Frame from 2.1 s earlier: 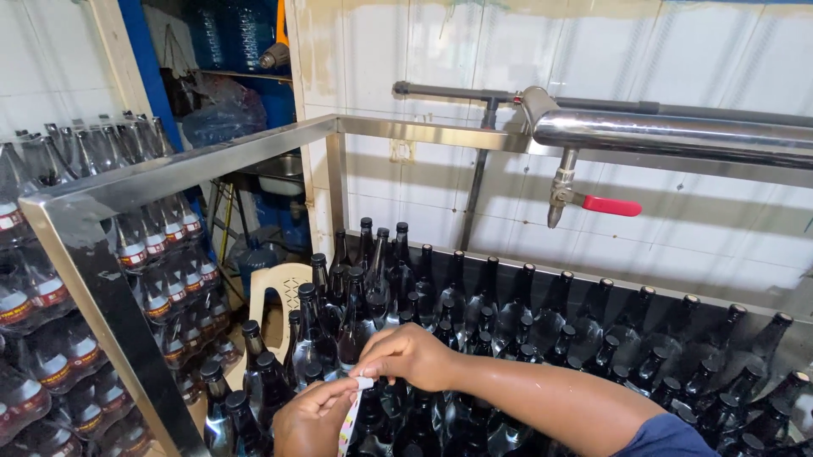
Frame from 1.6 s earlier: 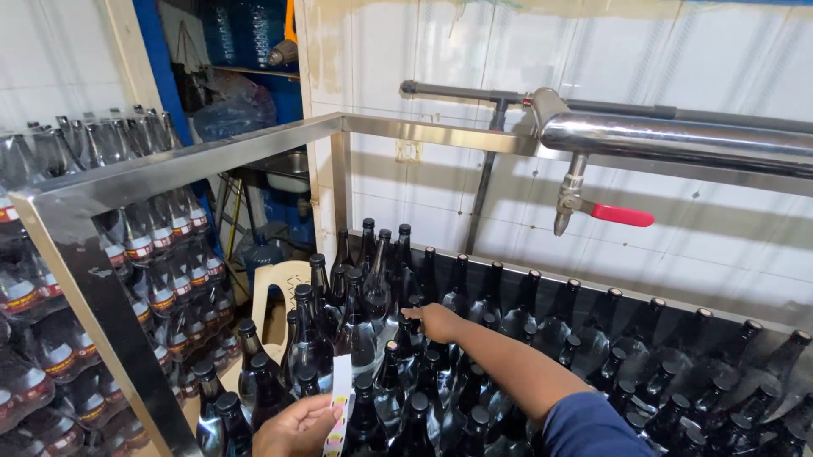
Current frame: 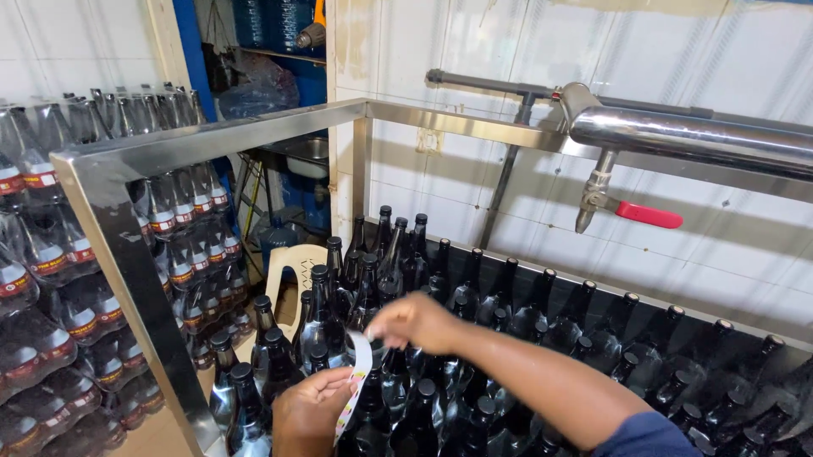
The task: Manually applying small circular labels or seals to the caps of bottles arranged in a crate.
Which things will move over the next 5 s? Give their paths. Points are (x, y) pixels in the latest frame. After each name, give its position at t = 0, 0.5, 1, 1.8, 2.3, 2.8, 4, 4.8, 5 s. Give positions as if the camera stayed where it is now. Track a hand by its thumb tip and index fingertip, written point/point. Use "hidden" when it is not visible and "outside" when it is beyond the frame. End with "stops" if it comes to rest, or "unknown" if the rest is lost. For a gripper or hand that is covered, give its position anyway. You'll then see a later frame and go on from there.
white backing strip of round stickers: (356, 383) (348, 381) (354, 383) (371, 408) (380, 373) (377, 372) (392, 382) stops
small round sticker: hidden hidden hidden hidden hidden hidden (429, 321) (438, 342) (438, 342)
left hand: (357, 382)/(355, 372) (346, 392)/(344, 377) (351, 391)/(347, 377) (385, 390)/(379, 367) (372, 387)/(374, 373) (377, 382)/(376, 372) (392, 391)/(391, 388) stops
right hand: (378, 323)/(369, 331) (445, 299)/(418, 275) (445, 309)/(419, 283) (380, 368)/(371, 358) (442, 338)/(434, 331) (464, 357)/(433, 340) (432, 319)/(426, 322) (459, 328)/(448, 311) (459, 330)/(448, 310)

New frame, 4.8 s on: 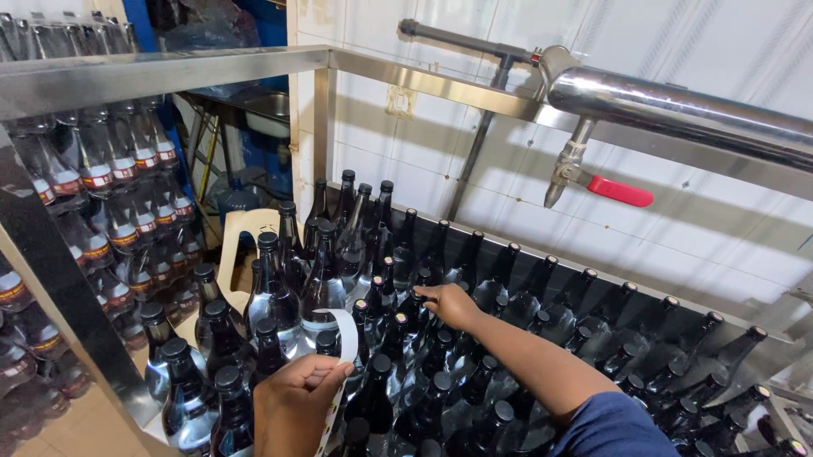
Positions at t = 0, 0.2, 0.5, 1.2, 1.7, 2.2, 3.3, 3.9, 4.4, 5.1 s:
white backing strip of round stickers: (346, 362) (345, 361) (341, 364) (328, 383) (342, 390) (341, 370) (326, 395) outside (392, 425) (399, 410)
left hand: (346, 368)/(347, 369) (347, 368)/(347, 368) (345, 369)/(345, 371) (336, 354)/(327, 374) (346, 369)/(350, 355) (336, 372)/(337, 359) (327, 388)/(328, 394) outside (384, 445)/(390, 430) (407, 425)/(396, 411)
right hand: (423, 304)/(413, 286) (423, 306)/(413, 286) (422, 308)/(412, 286) (352, 348)/(353, 324) (360, 336)/(347, 342) (427, 275)/(413, 263) (374, 317)/(367, 301) outside (452, 349)/(446, 358) (466, 344)/(435, 329)

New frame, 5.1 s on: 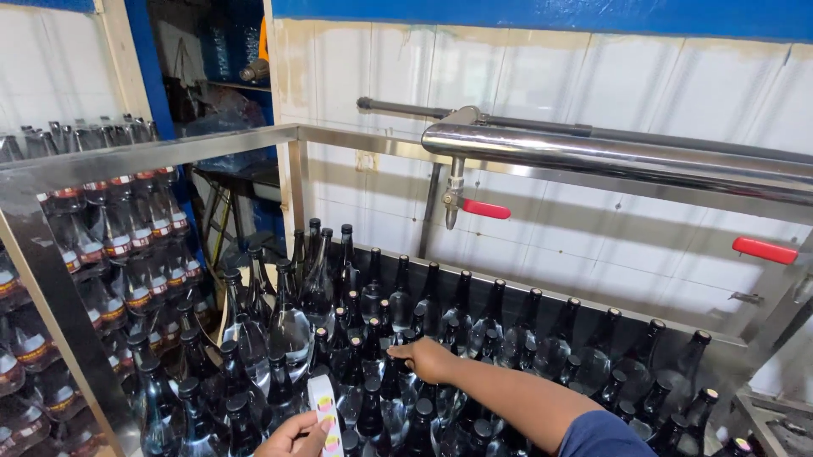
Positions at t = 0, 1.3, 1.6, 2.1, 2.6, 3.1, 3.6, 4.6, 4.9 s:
white backing strip of round stickers: (327, 414) (344, 405) (338, 412) (343, 416) (352, 422) (359, 413) (347, 419) (342, 425) (342, 428)
left hand: (330, 425)/(326, 417) (343, 414)/(347, 405) (337, 418)/(339, 418) (343, 417)/(341, 416) (343, 406)/(345, 409) (353, 424)/(360, 408) (345, 441)/(343, 419) (343, 435)/(339, 422) (337, 423)/(337, 420)
right hand: (414, 364)/(386, 351) (377, 334)/(372, 340) (428, 342)/(401, 321) (439, 352)/(402, 325) (352, 425)/(342, 396) (381, 335)/(376, 348) (437, 323)/(413, 301) (432, 327)/(422, 312) (372, 360)/(363, 343)

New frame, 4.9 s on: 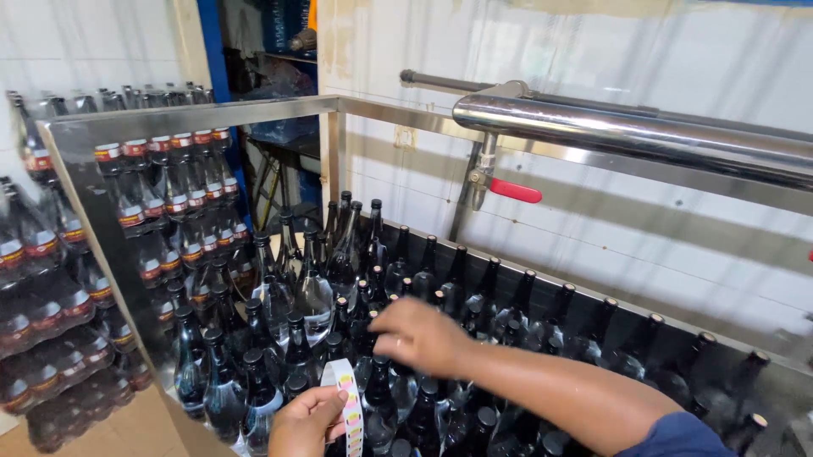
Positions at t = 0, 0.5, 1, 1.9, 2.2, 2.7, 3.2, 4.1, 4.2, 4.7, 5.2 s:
white backing strip of round stickers: (349, 401) (358, 437) (374, 397) (408, 405) (410, 416) (398, 403) (397, 405) (398, 415) (408, 423) (401, 397) (392, 411)
left hand: (344, 395)/(345, 393) (365, 432)/(373, 425) (377, 415)/(378, 405) (408, 403)/(404, 408) (421, 409)/(424, 402) (396, 405)/(398, 410) (396, 405)/(398, 404) (396, 394)/(397, 412) (404, 394)/(406, 409) (400, 412)/(405, 396) (393, 424)/(392, 412)
right hand: (382, 341)/(376, 322) (362, 428)/(358, 424) (455, 359)/(439, 348) (418, 392)/(413, 379) (426, 404)/(416, 399) (465, 324)/(453, 321) (483, 344)/(450, 323) (418, 390)/(407, 354) (411, 420)/(398, 386) (425, 350)/(416, 357) (490, 323)/(460, 296)

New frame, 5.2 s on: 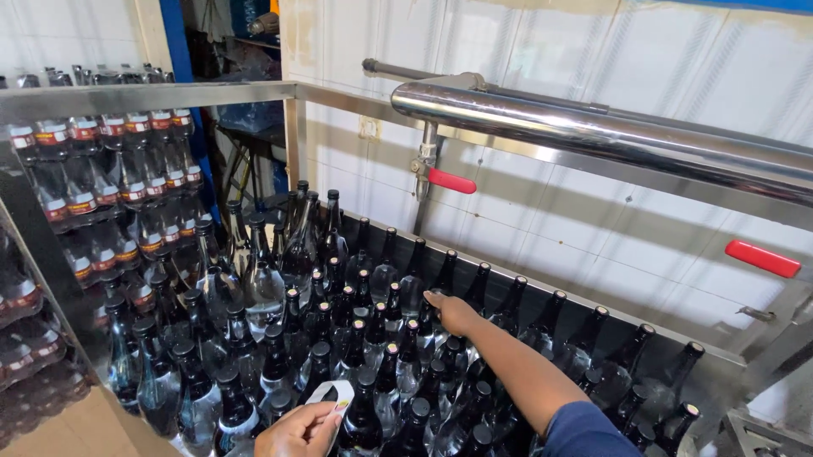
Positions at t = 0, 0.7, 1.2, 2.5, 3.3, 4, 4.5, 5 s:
white backing strip of round stickers: (339, 405) (335, 420) (377, 435) (372, 416) outside outside outside outside
left hand: (339, 418)/(340, 406) (340, 420)/(339, 422) (386, 418)/(381, 402) (369, 420)/(374, 408) outside outside outside outside
right hand: (451, 318)/(423, 290) (434, 328)/(440, 301) (383, 406)/(375, 399) (467, 399)/(434, 363) outside outside (498, 362)/(467, 335) (496, 366)/(453, 336)

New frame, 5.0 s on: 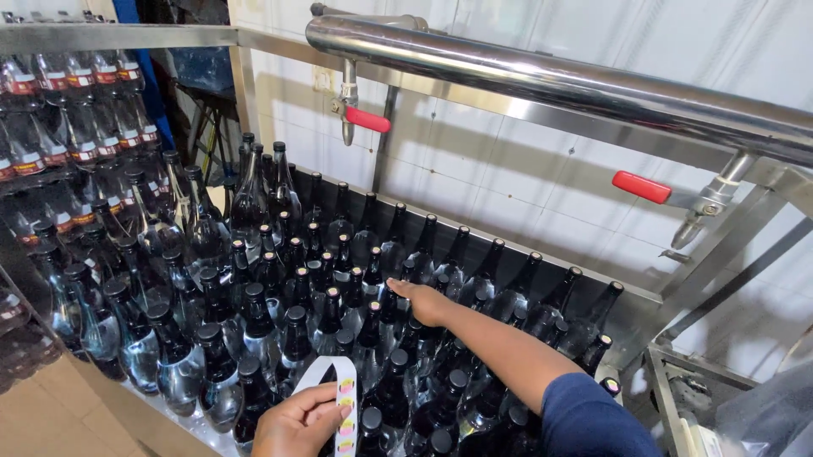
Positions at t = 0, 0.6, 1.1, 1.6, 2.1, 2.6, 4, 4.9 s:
white backing strip of round stickers: (346, 400) (322, 388) (340, 398) (328, 383) (331, 383) (331, 380) (347, 396) (354, 382)
left hand: (347, 410)/(344, 390) (323, 379)/(329, 382) (346, 384)/(351, 371) (330, 382)/(328, 364) (332, 384)/(329, 367) (331, 384)/(327, 368) (352, 380)/(354, 371) (353, 388)/(355, 375)
right hand: (426, 308)/(387, 282) (370, 311)/(367, 286) (346, 356)/(346, 370) (352, 320)/(342, 314) (388, 256)/(386, 260) (421, 274)/(402, 252) (349, 376)/(338, 367) (365, 354)/(355, 360)

